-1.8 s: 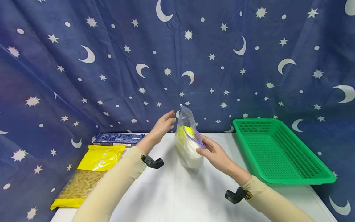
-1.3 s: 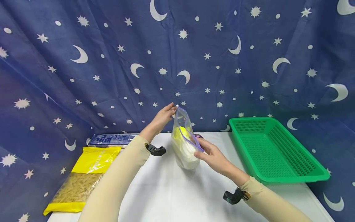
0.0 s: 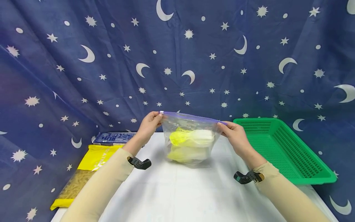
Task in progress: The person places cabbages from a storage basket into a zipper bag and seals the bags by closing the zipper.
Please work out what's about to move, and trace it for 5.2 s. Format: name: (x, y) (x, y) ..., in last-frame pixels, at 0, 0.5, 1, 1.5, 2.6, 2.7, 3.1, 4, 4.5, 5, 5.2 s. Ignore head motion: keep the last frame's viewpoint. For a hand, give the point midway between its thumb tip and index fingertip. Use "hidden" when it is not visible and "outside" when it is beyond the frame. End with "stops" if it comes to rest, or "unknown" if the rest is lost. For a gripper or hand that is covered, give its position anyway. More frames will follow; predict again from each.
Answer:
left hand: (162, 115) (161, 117) (162, 119) (163, 121) (166, 127) (166, 127) (168, 127) (172, 127) (173, 125) (176, 123) (176, 123)
right hand: (216, 124) (219, 118) (221, 117) (222, 119) (223, 117) (222, 115) (205, 111) (173, 122) (175, 123) (179, 122) (180, 122)

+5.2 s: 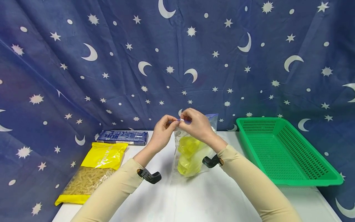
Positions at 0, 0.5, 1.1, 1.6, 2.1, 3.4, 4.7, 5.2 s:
left hand: (178, 122) (176, 122) (177, 122) (177, 120) (173, 118) (167, 116) (161, 118) (159, 118)
right hand: (182, 121) (183, 122) (182, 123) (183, 122) (185, 121) (192, 123) (202, 126) (208, 127)

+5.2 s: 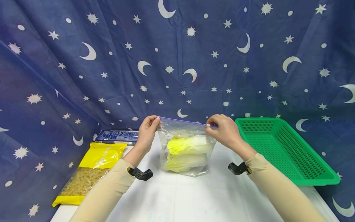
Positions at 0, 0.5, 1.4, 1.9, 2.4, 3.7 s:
right hand: (207, 127) (211, 127) (217, 128) (218, 127) (214, 127) unknown

